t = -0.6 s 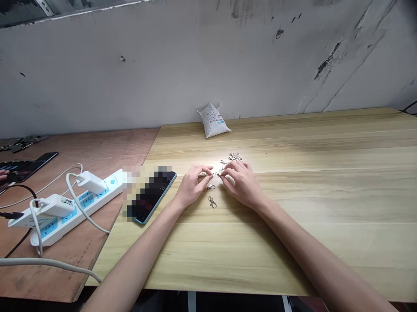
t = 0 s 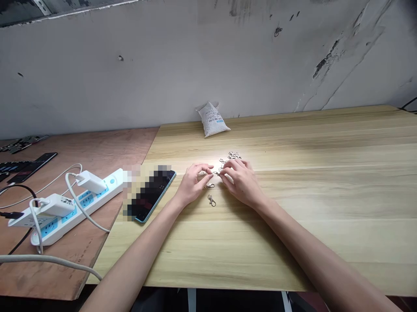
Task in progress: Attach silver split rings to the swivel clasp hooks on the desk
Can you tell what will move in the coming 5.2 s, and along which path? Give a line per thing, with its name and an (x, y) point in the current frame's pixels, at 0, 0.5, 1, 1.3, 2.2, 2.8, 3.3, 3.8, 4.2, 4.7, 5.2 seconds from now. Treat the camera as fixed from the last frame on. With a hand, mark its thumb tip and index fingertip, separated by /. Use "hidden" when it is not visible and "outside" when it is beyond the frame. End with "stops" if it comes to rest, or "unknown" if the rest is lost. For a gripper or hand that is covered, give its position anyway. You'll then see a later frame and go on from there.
silver swivel clasp: (218, 173) (217, 174) (216, 175) (216, 175) (215, 175) (215, 175) (216, 177) (219, 182) (219, 178) (223, 168) hidden
left hand: (212, 176)/(212, 176) (212, 175)/(211, 176) (212, 174)/(212, 174) (215, 176)/(213, 176) (215, 173)/(215, 172) (215, 174)/(211, 167) (211, 174)/(211, 176) (211, 178)/(214, 181) (213, 176)/(213, 178) (201, 176)/(200, 172) (204, 174)/(205, 174)
right hand: (221, 174)/(221, 178) (221, 174)/(221, 179) (221, 175)/(219, 180) (219, 175)/(218, 179) (217, 177)/(217, 182) (218, 179)/(216, 181) (221, 179)/(221, 183) (222, 180)/(225, 186) (223, 177)/(224, 183) (224, 174)/(221, 170) (215, 182)/(217, 189)

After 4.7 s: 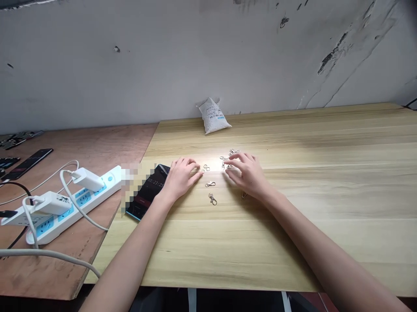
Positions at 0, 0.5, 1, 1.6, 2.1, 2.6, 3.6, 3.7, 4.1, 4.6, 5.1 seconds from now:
silver swivel clasp: (210, 185) (214, 184) (215, 178) (214, 176) (215, 177) (213, 177) (216, 171) (216, 171) (218, 171) (232, 165) hidden
silver swivel clasp: (212, 199) (212, 199) (212, 199) (212, 199) (212, 199) (212, 199) (212, 199) (212, 199) (212, 199) (212, 199) (220, 203)
silver split ring: (207, 169) (207, 169) (209, 169) (211, 177) (214, 177) (214, 175) (214, 170) (213, 169) (215, 170) hidden hidden
left hand: (202, 174)/(201, 170) (205, 172)/(205, 172) (206, 171)/(212, 170) (212, 177)/(207, 179) (214, 179)/(208, 181) (216, 177)/(214, 177) (216, 171)/(213, 171) (217, 171)/(213, 168) (215, 173)/(213, 175) (212, 195)/(214, 191) (203, 171)/(206, 165)
right hand: (226, 171)/(222, 168) (216, 180)/(218, 187) (217, 177)/(217, 183) (216, 174)/(215, 177) (217, 174)/(217, 176) (214, 180)/(213, 177) (218, 174)/(213, 176) (218, 174)/(213, 175) (222, 173)/(219, 180) (233, 165)/(230, 166) (219, 198)/(232, 196)

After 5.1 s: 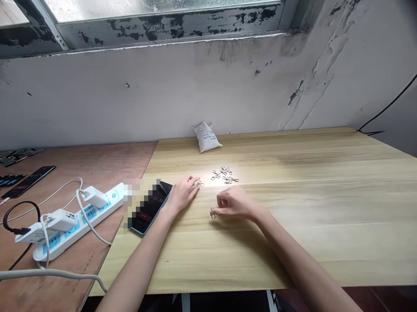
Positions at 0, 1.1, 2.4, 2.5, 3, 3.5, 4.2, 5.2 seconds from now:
silver swivel clasp: (213, 215) (202, 198) (207, 192) (208, 191) (208, 188) (208, 189) (210, 186) (207, 189)
silver split ring: (201, 184) (201, 184) hidden hidden (203, 185) (209, 212) (207, 196) (205, 190)
left hand: (198, 186)/(201, 181) (196, 183)/(198, 184) (202, 187)/(204, 190) (202, 188)/(203, 191) (201, 187)/(204, 185) (202, 193)/(204, 193) (207, 198)/(208, 198) (205, 192)/(203, 195)
right hand: (212, 210)/(223, 209) (204, 198)/(209, 201) (212, 191)/(210, 192) (213, 189)/(211, 191) (212, 187)/(211, 188) (213, 187)/(211, 188) (213, 186)/(213, 188) (211, 188)/(211, 190)

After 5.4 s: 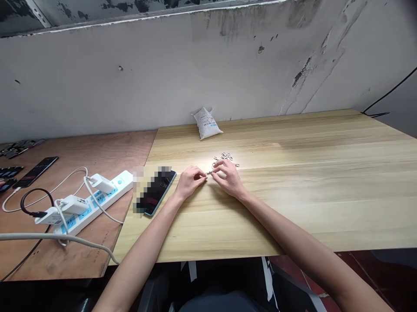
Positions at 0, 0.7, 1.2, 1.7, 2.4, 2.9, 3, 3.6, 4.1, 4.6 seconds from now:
silver swivel clasp: (209, 173) (209, 174) (208, 171) (209, 174) (208, 174) (208, 176) (207, 177) (207, 174) (220, 163) hidden
left hand: (207, 177)/(206, 179) (204, 174)/(206, 174) (205, 173)/(205, 172) (209, 175)/(207, 176) (209, 175)/(206, 175) (207, 177)/(207, 178) (206, 178)/(206, 180) (202, 172)/(202, 173) (202, 174)/(202, 169) (212, 170)/(214, 169)
right hand: (212, 173)/(213, 176) (212, 173)/(213, 176) (212, 171)/(212, 173) (210, 175)/(208, 172) (209, 176)/(205, 177) (211, 173)/(210, 178) (211, 175)/(210, 179) (211, 176)/(210, 179) (222, 164)/(221, 168) (234, 193)/(230, 193)

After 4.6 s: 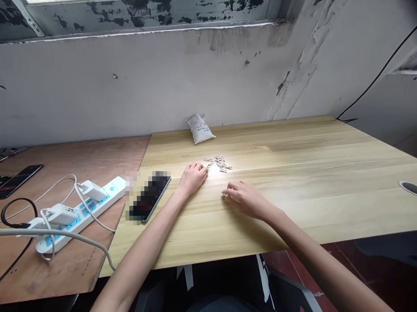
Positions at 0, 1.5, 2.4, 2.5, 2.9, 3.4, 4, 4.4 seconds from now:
silver swivel clasp: (224, 195) (209, 184) (199, 182) stops
left hand: (206, 173)/(208, 172) (196, 183)/(196, 181) (198, 181)/(198, 183) (198, 181)/(198, 183) (199, 182)/(201, 180) (196, 179)/(197, 180) (197, 179)/(198, 182) (198, 182)/(199, 184)
right hand: (227, 195)/(224, 195) (210, 183)/(210, 186) (200, 183)/(197, 184) (200, 182)/(197, 184) (201, 180)/(199, 183) (203, 182)/(196, 181) (204, 180)/(204, 184) (205, 181)/(201, 181)

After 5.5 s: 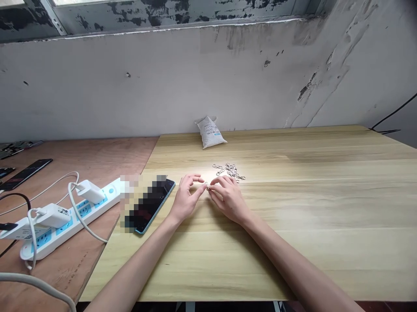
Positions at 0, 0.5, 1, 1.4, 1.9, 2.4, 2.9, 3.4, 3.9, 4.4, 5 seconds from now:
silver swivel clasp: (208, 187) (212, 187) (208, 189) (210, 192) (213, 191) (210, 194) (205, 190) (209, 190) (208, 205) stops
silver swivel clasp: hidden hidden hidden hidden hidden hidden hidden hidden (220, 173) (213, 176) (207, 189)
silver split ring: (207, 185) (210, 189) (206, 188) (207, 189) (208, 192) (208, 194) (203, 189) (206, 194) (196, 193) stops
left hand: (205, 185)/(206, 184) (207, 191)/(209, 192) (205, 189)/(205, 190) (210, 192)/(210, 194) (210, 194)/(213, 194) (207, 195)/(208, 197) (203, 188)/(205, 189) (203, 194)/(205, 197) (192, 192)/(194, 195) (193, 190)/(195, 193) (205, 191)/(206, 189)
right hand: (211, 189)/(207, 191) (215, 184)/(212, 189) (210, 192)/(214, 197) (212, 190)/(208, 197) (214, 191)/(214, 195) (211, 192)/(211, 196) (206, 194)/(205, 191) (212, 191)/(209, 193) (216, 192)/(216, 191) (217, 176)/(219, 184) (208, 188)/(210, 186)

